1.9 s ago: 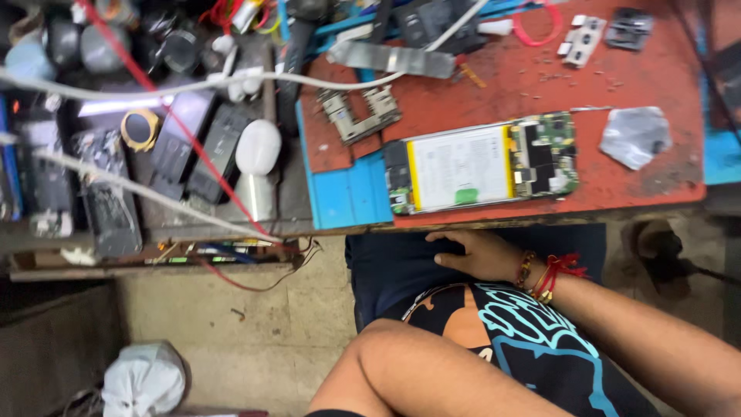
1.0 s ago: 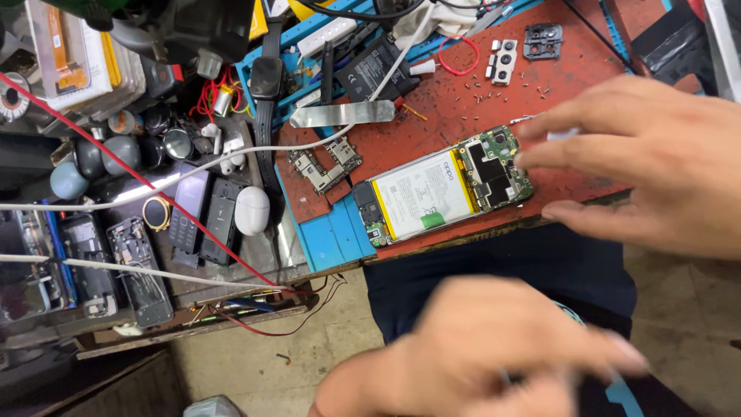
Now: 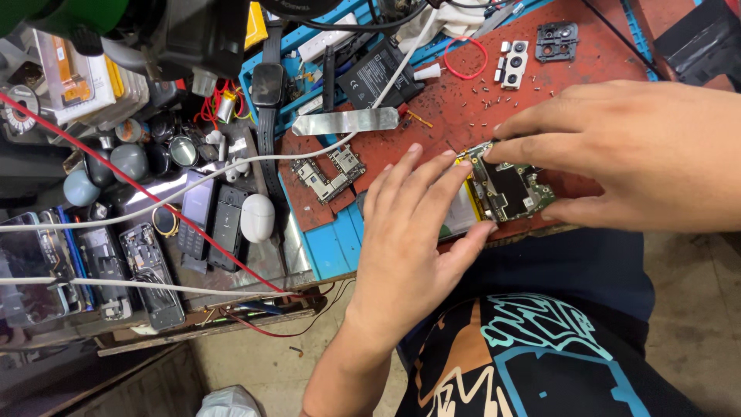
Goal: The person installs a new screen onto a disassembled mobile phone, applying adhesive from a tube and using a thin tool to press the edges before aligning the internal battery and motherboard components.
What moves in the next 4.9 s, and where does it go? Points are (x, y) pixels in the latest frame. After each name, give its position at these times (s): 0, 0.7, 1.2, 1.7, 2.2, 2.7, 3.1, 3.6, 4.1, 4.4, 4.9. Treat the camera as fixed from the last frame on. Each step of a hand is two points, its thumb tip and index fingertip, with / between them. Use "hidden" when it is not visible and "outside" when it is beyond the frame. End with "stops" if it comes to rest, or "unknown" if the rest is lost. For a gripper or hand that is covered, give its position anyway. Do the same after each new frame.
left hand: (487, 228)/(463, 163) (497, 235)/(466, 171) (494, 235)/(466, 170) (498, 235)/(470, 173) (505, 231)/(480, 168) (505, 229)/(481, 159) (505, 229)/(478, 147) (511, 226)/(487, 141) (511, 228)/(484, 149) stops
right hand: (545, 222)/(491, 154) (545, 219)/(500, 149) (538, 219)/(495, 150) (549, 222)/(495, 158) (541, 225)/(499, 151) (540, 221)/(501, 137) (540, 221)/(496, 137) (540, 214)/(491, 127) (541, 224)/(484, 130) (539, 223)/(495, 133) (546, 214)/(497, 130)

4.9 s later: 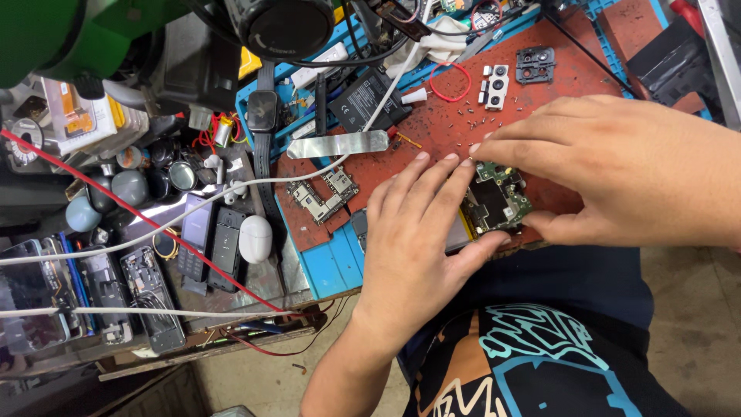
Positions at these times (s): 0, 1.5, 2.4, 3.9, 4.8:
left hand: (502, 240)/(467, 161) (485, 242)/(463, 197) (480, 229)/(462, 196) (478, 234)/(462, 191) (483, 236)/(462, 194)
right hand: (536, 224)/(483, 145) (546, 222)/(486, 137) (546, 223)/(490, 143) (540, 223)/(500, 156) (532, 232)/(478, 161)

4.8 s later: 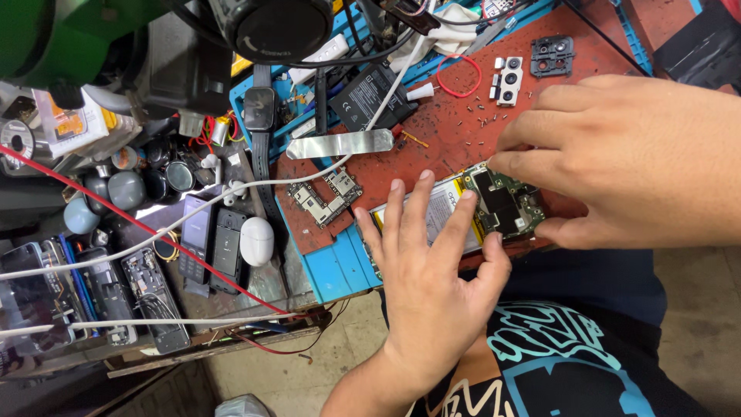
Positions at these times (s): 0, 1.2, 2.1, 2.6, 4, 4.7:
green phone motherboard: (502, 202) (511, 188) (511, 188) (511, 188) (508, 198) (513, 197)
black smartphone: hidden hidden (154, 322) (155, 294) stops
left hand: (492, 241)/(470, 198) outside/(492, 392) (157, 376)/(161, 351) (165, 341)/(175, 336) (529, 256)/(505, 191) (530, 262)/(505, 191)
right hand: (542, 237)/(487, 162) (577, 204)/(555, 175) (611, 186)/(596, 159) (555, 211)/(539, 165) (559, 180)/(504, 156) (558, 173)/(514, 146)

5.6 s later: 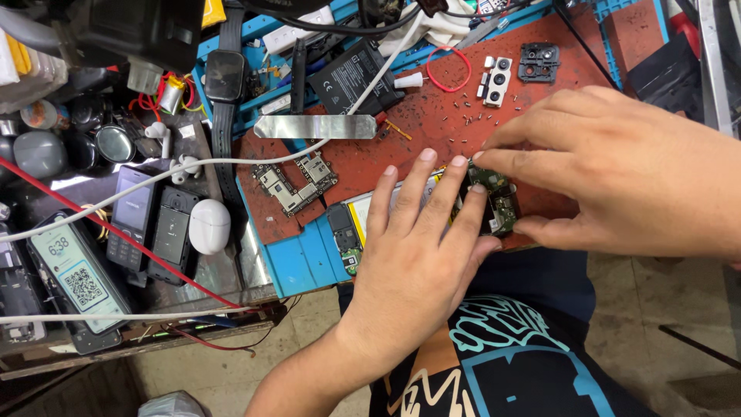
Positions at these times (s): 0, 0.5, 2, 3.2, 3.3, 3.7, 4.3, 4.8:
left hand: (493, 247)/(478, 190) (491, 248)/(474, 184) (488, 248)/(466, 189) (494, 248)/(474, 193) (494, 249)/(475, 199) (490, 252)/(487, 218) (476, 268)/(463, 257) (474, 276)/(456, 255)
right hand: (528, 226)/(489, 159) (524, 237)/(477, 161) (514, 187)/(503, 160) (525, 203)/(522, 183) (525, 201)/(519, 181) (525, 202)/(524, 183) (518, 241)/(512, 206) (516, 243)/(510, 215)

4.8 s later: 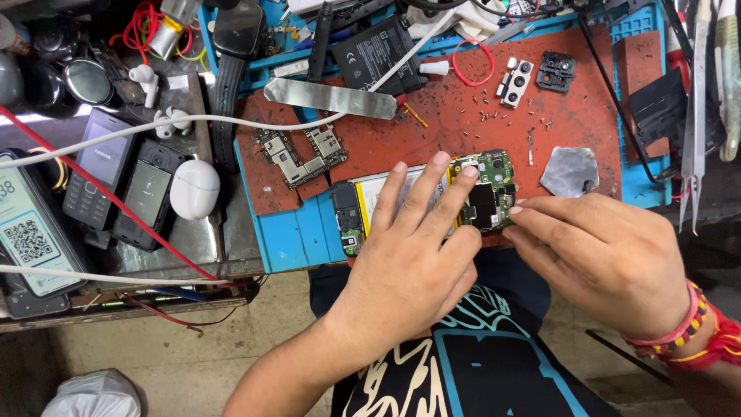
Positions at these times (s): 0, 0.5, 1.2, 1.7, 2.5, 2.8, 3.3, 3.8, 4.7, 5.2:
left hand: (472, 267)/(460, 244) (462, 262)/(452, 241) (465, 254)/(456, 236) (483, 254)/(487, 214) (479, 254)/(481, 218) (484, 248)/(498, 183) (464, 252)/(468, 203) (472, 269)/(464, 195) (461, 237)/(453, 195) (457, 238)/(461, 198)
right hand: (516, 240)/(518, 213) (519, 242)/(518, 220) (523, 244)/(508, 218) (531, 245)/(509, 219) (523, 246)/(503, 224) (524, 246)/(508, 226) (518, 245)/(504, 230) (515, 248)/(503, 232) (503, 245)/(502, 233) (503, 234)/(509, 222)

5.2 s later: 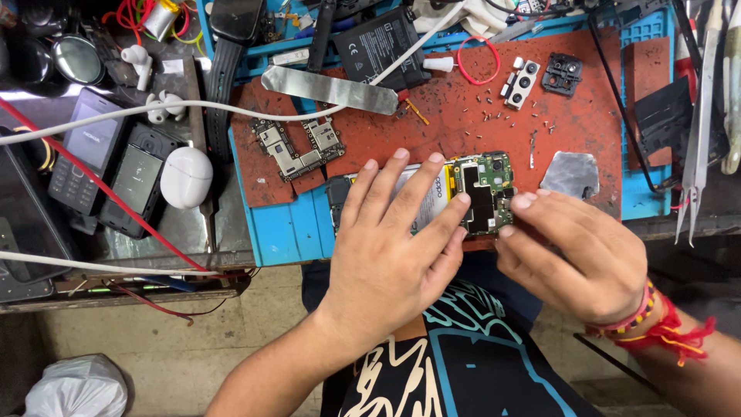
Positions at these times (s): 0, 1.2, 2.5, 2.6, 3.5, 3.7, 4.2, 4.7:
left hand: (457, 237)/(464, 196) (453, 250)/(459, 217) (464, 236)/(448, 222) (470, 241)/(452, 220) (453, 247)/(439, 228) (456, 252)/(445, 225) (453, 260)/(454, 217) (449, 255)/(451, 218)
right hand: (503, 235)/(511, 223) (504, 233)/(508, 219) (505, 232)/(515, 192) (504, 234)/(513, 191) (502, 239)/(471, 170) (499, 237)/(474, 165) (500, 235)/(479, 167) (498, 233)/(481, 173)

